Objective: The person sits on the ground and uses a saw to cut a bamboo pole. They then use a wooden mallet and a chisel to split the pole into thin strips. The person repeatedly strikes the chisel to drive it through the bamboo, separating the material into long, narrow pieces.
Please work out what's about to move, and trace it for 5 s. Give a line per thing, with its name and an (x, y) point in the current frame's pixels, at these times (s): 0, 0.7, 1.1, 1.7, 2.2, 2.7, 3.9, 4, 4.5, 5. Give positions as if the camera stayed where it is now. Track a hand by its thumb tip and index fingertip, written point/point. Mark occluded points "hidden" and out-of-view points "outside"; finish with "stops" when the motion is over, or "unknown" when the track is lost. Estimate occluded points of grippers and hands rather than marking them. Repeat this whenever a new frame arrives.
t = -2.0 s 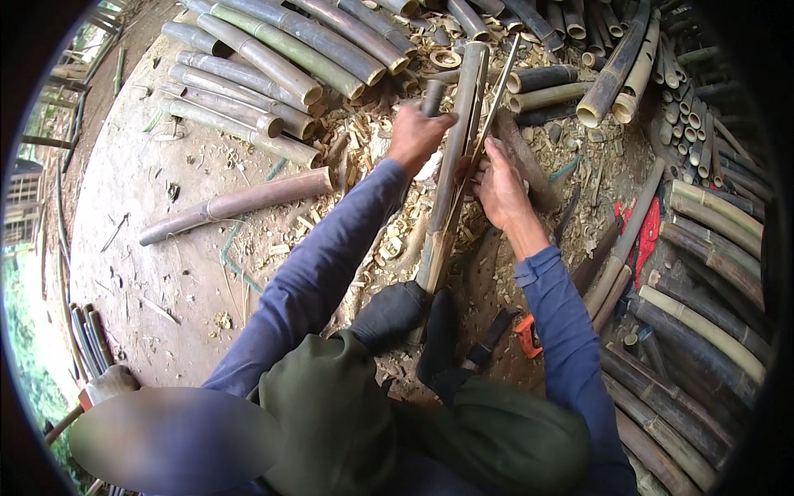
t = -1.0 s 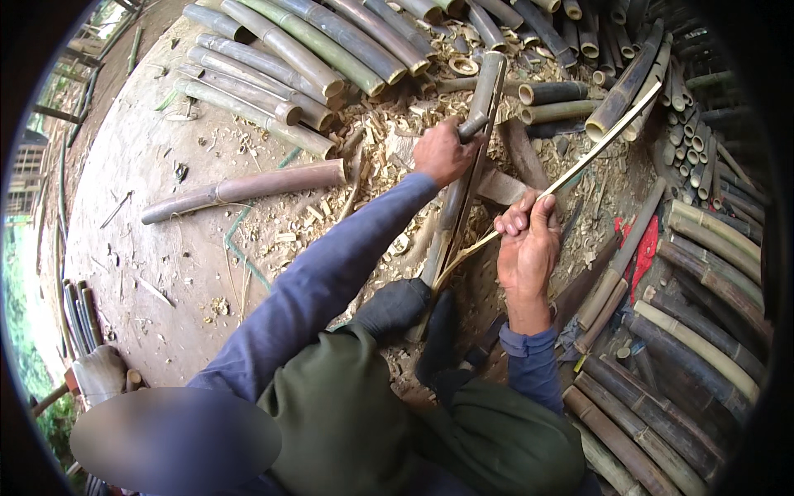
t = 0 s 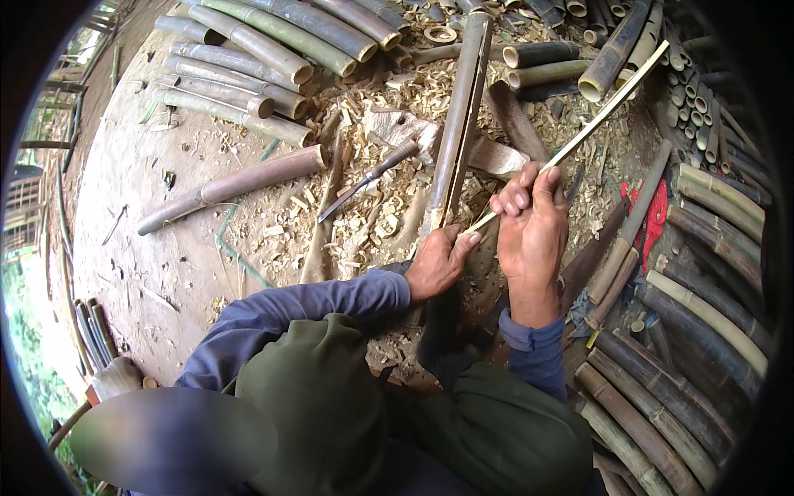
slotted brown bamboo pole: (454, 143) (445, 158) stops
thin bamboo strip: (564, 151) (501, 139) (470, 151) stops
chisel with wooden handle: (372, 176) (379, 161) (363, 144) (360, 213) (366, 230) (394, 233) (442, 233) (447, 237) (447, 233) (440, 231)
wooden club mallet: (517, 124) (517, 124) (520, 127) (573, 154) (556, 203) (572, 200) (538, 188) (602, 156) (616, 164) (524, 207)
left hand: (476, 232)/(459, 249) (398, 167)/(383, 144) (375, 153)/(374, 140) (354, 187)/(372, 176) (359, 186)/(378, 204) (406, 207)/(416, 218) (476, 233)/(465, 241) (479, 236)/(469, 246) (478, 234)/(467, 246) (474, 229)/(463, 242)
right hand: (556, 167)/(532, 182) (547, 144)/(519, 137) (534, 157)/(553, 142) (604, 193)/(569, 179) (557, 247)/(558, 202) (566, 257)/(592, 178) (561, 229)/(570, 160) (581, 222)/(606, 149) (573, 234)/(593, 167) (566, 241)/(573, 172)

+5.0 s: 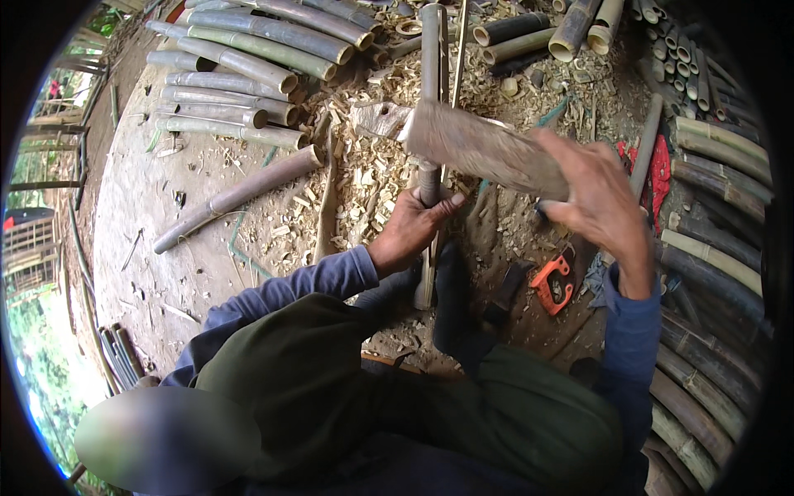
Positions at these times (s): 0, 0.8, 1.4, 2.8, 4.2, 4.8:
chisel with wooden handle: (431, 201) (389, 205) (420, 184) (495, 209) (473, 197) (376, 103)
wooden club mallet: (490, 149) (569, 115) (599, 173) (681, 144) (559, 176) (528, 167)
left hand: (465, 195)/(457, 211) (397, 169)/(387, 192) (457, 220)/(445, 219) (510, 224)/(510, 229) (495, 188)/(488, 193) (408, 81)/(409, 89)
right hand: (556, 191)/(548, 121) (577, 200)/(597, 134) (582, 237)/(600, 194) (611, 204)/(626, 161) (552, 218)/(563, 193) (476, 169)/(468, 159)

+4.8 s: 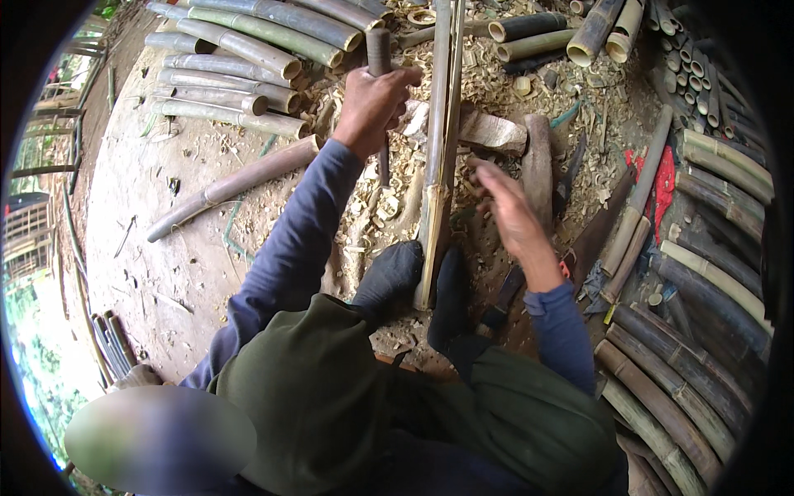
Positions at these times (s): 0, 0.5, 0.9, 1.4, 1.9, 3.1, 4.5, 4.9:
thin bamboo strip: (454, 124) (478, 121) (548, 124) (522, 61) (516, 54) (570, 165) hidden hidden
chisel with wooden handle: (381, 99) (422, 127) (377, 176) (380, 185) (380, 185) (380, 185) (354, 144) (381, 132)
wooden club mallet: (537, 171) (537, 171) (537, 171) (537, 171) (537, 171) (537, 171) (532, 166) (578, 178)
left hand: (415, 76)/(415, 84) (455, 134)/(418, 116) (400, 172)/(383, 152) (456, 282)/(462, 278) (458, 271)/(462, 267) (487, 244)/(473, 272) (364, 143)/(354, 136) (381, 82)/(402, 83)
right hand: (481, 171)/(472, 159) (471, 175)/(448, 197) (493, 212)/(470, 232) (469, 215)/(456, 239) (458, 220)/(451, 248) (529, 206)/(522, 218) (514, 198)/(551, 180) (558, 213)/(562, 184)

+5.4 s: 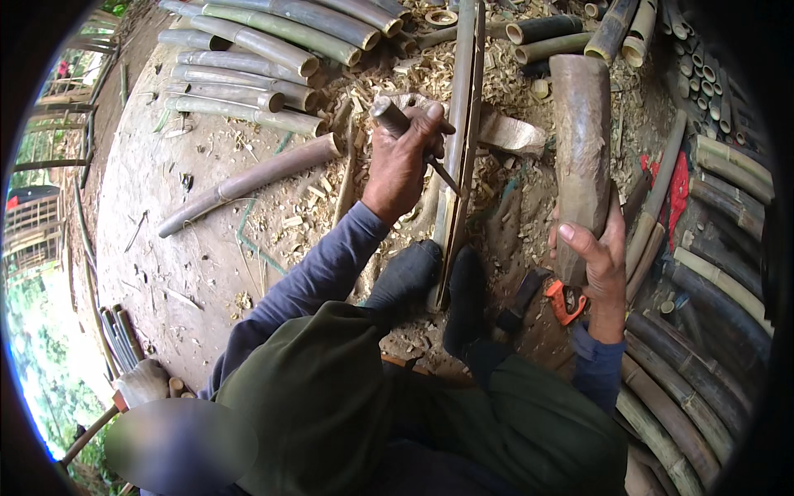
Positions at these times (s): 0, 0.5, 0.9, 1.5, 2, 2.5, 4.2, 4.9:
slotted brown bamboo pole: (460, 139) (460, 139) (460, 139) (460, 139) (460, 139) (460, 139) (457, 159) (459, 158)
chisel with wooden handle: (416, 143) (439, 165) (446, 184) (549, 178) (523, 180) (512, 166) (359, 158) (359, 158)
wooden club mallet: (582, 161) (493, 112) (480, 138) (649, 177) (606, 162) (605, 147) (626, 171) (626, 171)
curved knife with wrapped handle: (520, 301) (520, 301) (520, 301) (520, 301) (520, 301) (520, 301) (531, 244) (490, 248)
left hand: (435, 110)/(442, 129) (461, 157)/(466, 149) (474, 206)/(473, 195) (572, 207)/(552, 198) (536, 205)/(528, 182) (527, 194)/(519, 175) (462, 232)/(435, 207) (460, 213)/(440, 208)
right hand: (570, 226)/(578, 174) (550, 181)/(558, 76) (540, 205)/(533, 115) (628, 236)/(646, 187) (599, 241)/(631, 186) (598, 229)/(626, 163) (545, 231)/(524, 222) (502, 231)/(473, 227)

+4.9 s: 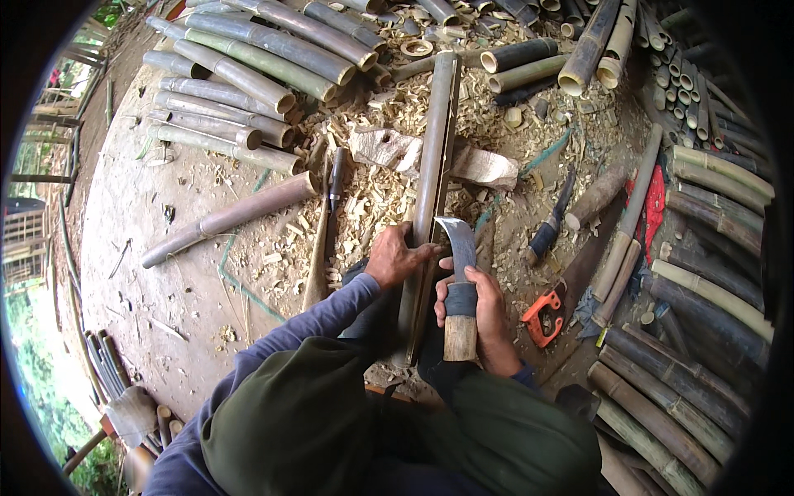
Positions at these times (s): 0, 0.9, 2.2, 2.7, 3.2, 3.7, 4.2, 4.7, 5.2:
curved knife with wrapped handle: (462, 285) (457, 254) (457, 233) (456, 185) (498, 92) (466, 231) (458, 254) (455, 268) (455, 268)
left hand: (433, 248)/(414, 243) (436, 239)/(413, 234) (428, 235)/(414, 231) (432, 237)/(415, 234) (430, 246)/(408, 238) (427, 198)/(417, 202) (290, 87)/(301, 91) (434, 248)/(416, 230) (440, 249)/(414, 235)
right hand: (473, 268)/(445, 264) (464, 228)/(440, 228) (464, 212)/(441, 213) (463, 164)/(444, 168) (490, 78)/(470, 80) (436, 223)/(476, 211) (414, 242)/(466, 220) (455, 261)/(453, 277) (454, 267)/(458, 246)

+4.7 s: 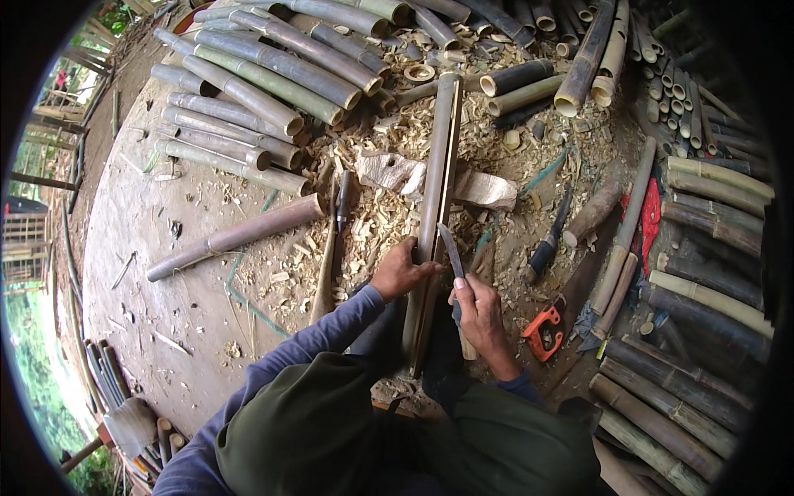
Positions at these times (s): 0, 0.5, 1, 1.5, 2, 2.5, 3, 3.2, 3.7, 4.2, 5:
curved knife with wrapped handle: (459, 285) (459, 285) (457, 248) (459, 278) (453, 273) (454, 243) (457, 212) (457, 213) (465, 155) (484, 238) (461, 243)
left hand: (439, 267)/(421, 250) (444, 268)/(419, 255) (441, 265)/(417, 254) (443, 266)/(417, 255) (442, 265)/(415, 253) (438, 262)/(415, 253) (441, 257)/(415, 250) (440, 251)/(414, 247) (445, 258)/(415, 251) (434, 264)/(426, 254) (443, 266)/(414, 256)
right hand: (459, 279)/(457, 295) (459, 285)/(462, 265) (455, 235)/(454, 245) (458, 281)/(459, 266) (450, 276)/(456, 258) (454, 236)/(454, 246) (458, 200)/(456, 212) (457, 202)/(455, 216) (467, 135)/(463, 152) (490, 214)/(473, 200) (468, 221)/(457, 217)

